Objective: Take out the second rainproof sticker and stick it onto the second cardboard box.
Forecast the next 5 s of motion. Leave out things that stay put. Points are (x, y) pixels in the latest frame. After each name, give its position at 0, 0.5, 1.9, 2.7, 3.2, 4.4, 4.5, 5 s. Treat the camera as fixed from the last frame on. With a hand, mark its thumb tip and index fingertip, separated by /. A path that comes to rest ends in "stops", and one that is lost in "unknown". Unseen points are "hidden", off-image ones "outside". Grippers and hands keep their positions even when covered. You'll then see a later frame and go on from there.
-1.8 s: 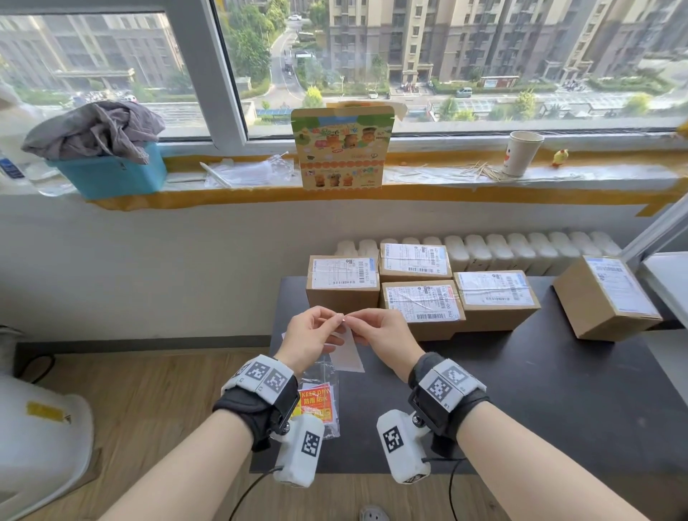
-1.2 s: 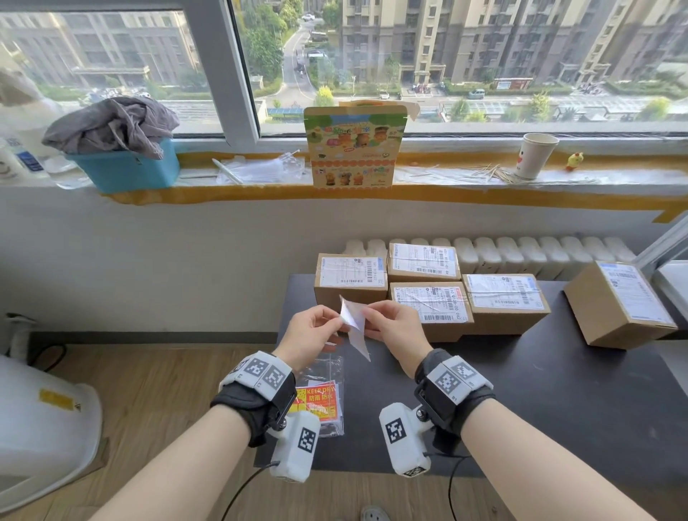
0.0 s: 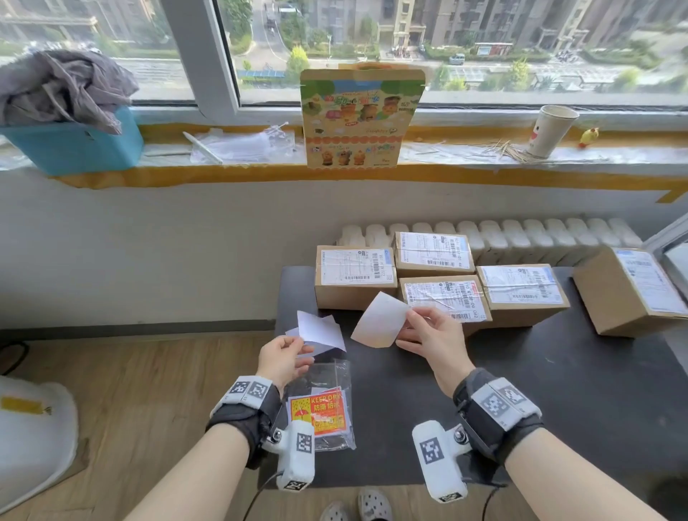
red and yellow keep-dry sticker: (380, 320) (378, 329) (430, 386) (442, 351) (443, 342) (439, 330) stops
left hand: (302, 337)/(306, 339) (306, 347)/(303, 357) (401, 376)/(401, 378) (426, 348)/(423, 348) (426, 341)/(418, 337) (421, 328)/(415, 332) (422, 328)/(413, 332) (420, 330)/(393, 329)
right hand: (409, 311)/(403, 312) (403, 320)/(401, 322) (445, 389)/(458, 374) (461, 351)/(465, 354) (460, 342)/(464, 344) (458, 329)/(460, 333) (458, 328)/(461, 333) (461, 329)/(489, 325)

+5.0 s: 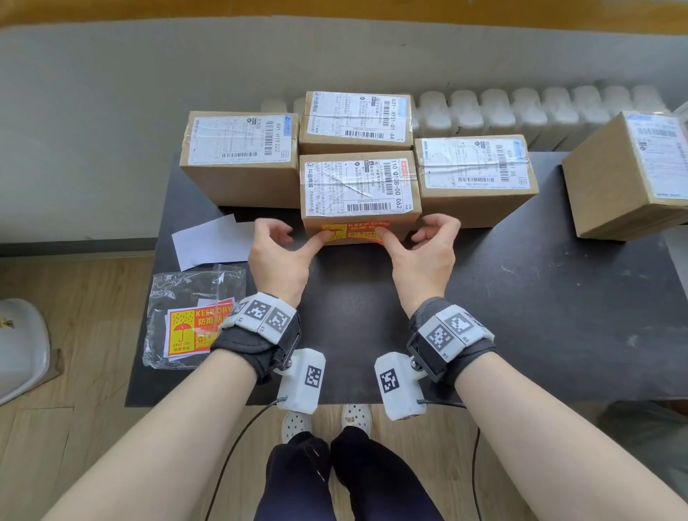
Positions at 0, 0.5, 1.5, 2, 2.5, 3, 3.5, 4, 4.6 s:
red and yellow keep-dry sticker: (356, 232) (350, 241) (337, 284) stops
cardboard box with red-marked shipping label: (359, 196) (354, 210) (342, 288) (332, 289) (340, 284) stops
left hand: (325, 227)/(293, 227) (326, 230)/(310, 209) (286, 277)/(297, 263) (296, 282)/(284, 235) (321, 328)/(317, 268) (325, 334)/(319, 267) (329, 305)/(324, 251) (324, 312)/(322, 252) (308, 343)/(305, 289)
right hand: (380, 225)/(421, 220) (378, 230)/(405, 220) (362, 298)/(400, 259) (328, 327)/(387, 237) (321, 352)/(341, 263) (353, 354)/(371, 263) (321, 347)/(336, 248) (347, 345)/(363, 243) (368, 369)/(374, 270)

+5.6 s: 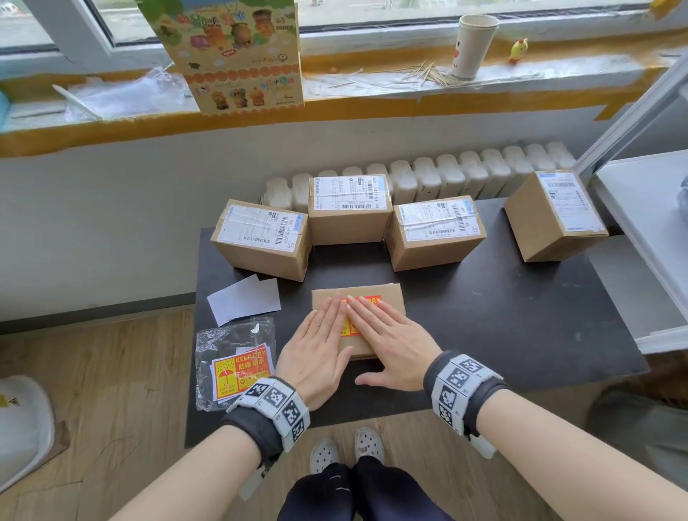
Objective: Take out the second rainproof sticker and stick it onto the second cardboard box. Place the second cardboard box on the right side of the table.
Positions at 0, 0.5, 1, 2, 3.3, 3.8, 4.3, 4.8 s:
red and yellow keep-dry sticker: (354, 316) (351, 313) (352, 314) (368, 341) hidden hidden hidden hidden
cardboard box with red-marked shipping label: (358, 320) (356, 317) (355, 321) (381, 312) (514, 297) (540, 296) (565, 292) (565, 292)
left hand: (349, 346)/(337, 312) (348, 337)/(325, 294) (326, 313)/(311, 291) (334, 302)/(333, 289) (546, 316)/(528, 300) (519, 298)/(524, 285) (308, 300)/(317, 289) (192, 354)/(201, 344)
right hand: (353, 376)/(347, 302) (357, 356)/(366, 287) (368, 308)/(386, 282) (423, 304)/(424, 301) (572, 303)/(578, 278) (584, 278)/(582, 247) (380, 284)/(369, 264) (260, 342)/(261, 323)

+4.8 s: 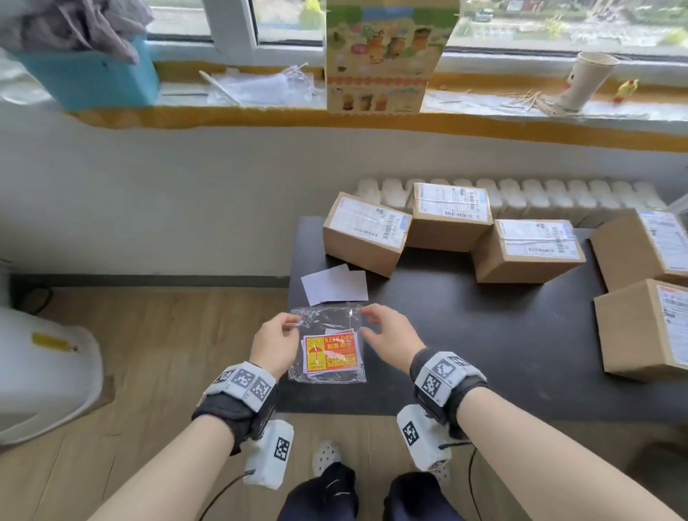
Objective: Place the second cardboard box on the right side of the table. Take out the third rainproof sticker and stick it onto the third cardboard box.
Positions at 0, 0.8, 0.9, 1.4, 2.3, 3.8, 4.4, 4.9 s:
clear plastic bag of stickers: (328, 346) (333, 361) (332, 358) (341, 310) (348, 282) (326, 339) (323, 343) (330, 341)
red and yellow keep-dry sticker: (330, 352) (333, 365) (333, 363) (343, 319) (351, 289) (402, 308) (396, 299) (390, 278)
left hand: (295, 327)/(300, 319) (309, 355)/(312, 347) (307, 351)/(312, 345) (311, 305)/(320, 298) (318, 273)/(328, 267) (300, 332)/(304, 329) (301, 325)/(297, 313) (365, 283)/(366, 292)
right hand: (360, 326)/(358, 309) (350, 342)/(355, 323) (362, 341)/(363, 322) (393, 308)/(397, 273) (383, 277)/(383, 268) (420, 282)/(416, 284) (418, 274)/(411, 278) (414, 260)/(407, 260)

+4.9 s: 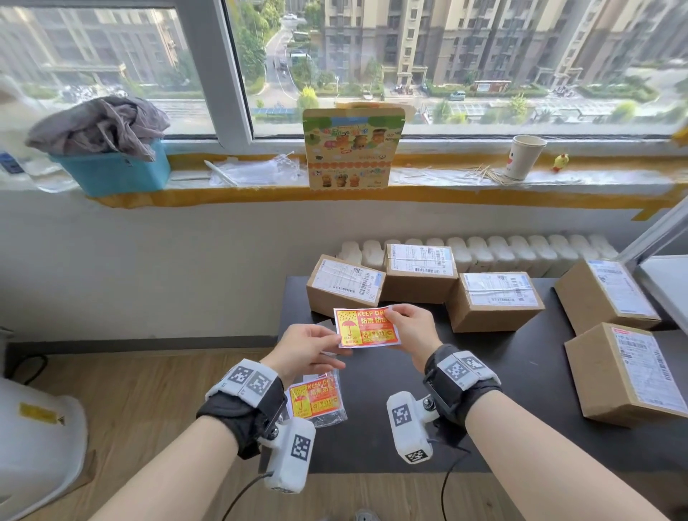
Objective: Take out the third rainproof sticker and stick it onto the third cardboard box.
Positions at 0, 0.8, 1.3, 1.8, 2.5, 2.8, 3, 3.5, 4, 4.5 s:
red and yellow keep-dry sticker: (367, 327) (345, 319) (345, 323) (358, 317) (380, 328) (384, 340) (379, 340) (372, 334) (361, 319) (388, 324)
white sticker backing paper: hidden (341, 319) (336, 322) (329, 322) (320, 331) (326, 336) (325, 339) (308, 335) stops
left hand: (342, 332)/(345, 340) (340, 306)/(342, 314) (344, 312)/(345, 318) (307, 324)/(309, 323) (293, 336)/(295, 336) (302, 336)/(302, 336) (301, 337)/(300, 338) (362, 340)/(361, 345) (362, 328)/(361, 339) (376, 345)/(373, 350)
right hand: (388, 309)/(382, 310) (344, 318)/(341, 313) (353, 312)/(349, 316) (378, 308)/(370, 310) (400, 323)/(396, 323) (403, 334)/(400, 334) (399, 336)/(396, 335) (389, 335)/(384, 339) (370, 342)/(371, 339) (384, 353)/(394, 346)

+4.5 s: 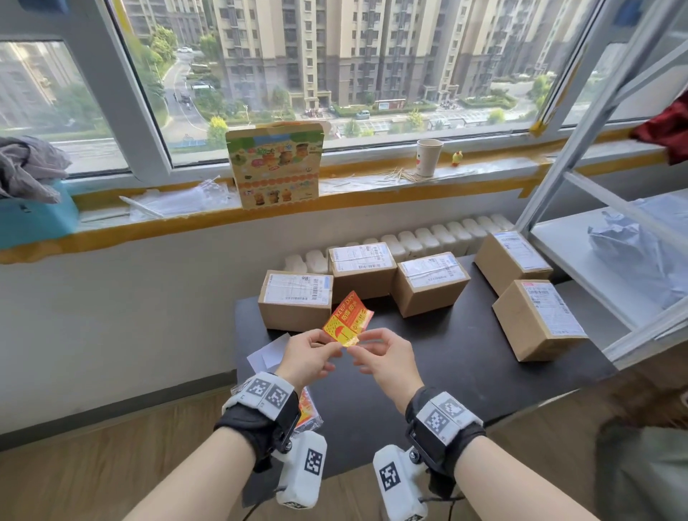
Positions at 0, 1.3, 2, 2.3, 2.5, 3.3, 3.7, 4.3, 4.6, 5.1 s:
red and yellow keep-dry sticker: (348, 319) (451, 317) (446, 306) (442, 300) (442, 301) (436, 299) (436, 297) (435, 298) (441, 298) (448, 310)
cardboard box with blue-marked shipping label: (430, 284) (430, 284) (430, 284) (430, 284) (430, 284) (430, 284) (430, 284) (433, 278) (440, 284) (449, 305)
left hand: (341, 341)/(339, 346) (434, 319)/(431, 324) (429, 308)/(429, 312) (430, 304)/(430, 309) (430, 304)/(429, 310) (422, 299)/(421, 306) (421, 298)/(418, 306) (429, 304)/(409, 295) (437, 311)/(418, 293) (426, 312)/(416, 301)
right hand: (349, 346)/(358, 338) (466, 313)/(469, 314) (458, 302)/(461, 303) (454, 297)/(455, 298) (455, 297)/(455, 299) (450, 293)/(451, 296) (449, 292)/(456, 293) (448, 294)/(457, 280) (452, 302)/(464, 282) (467, 323)/(470, 292)

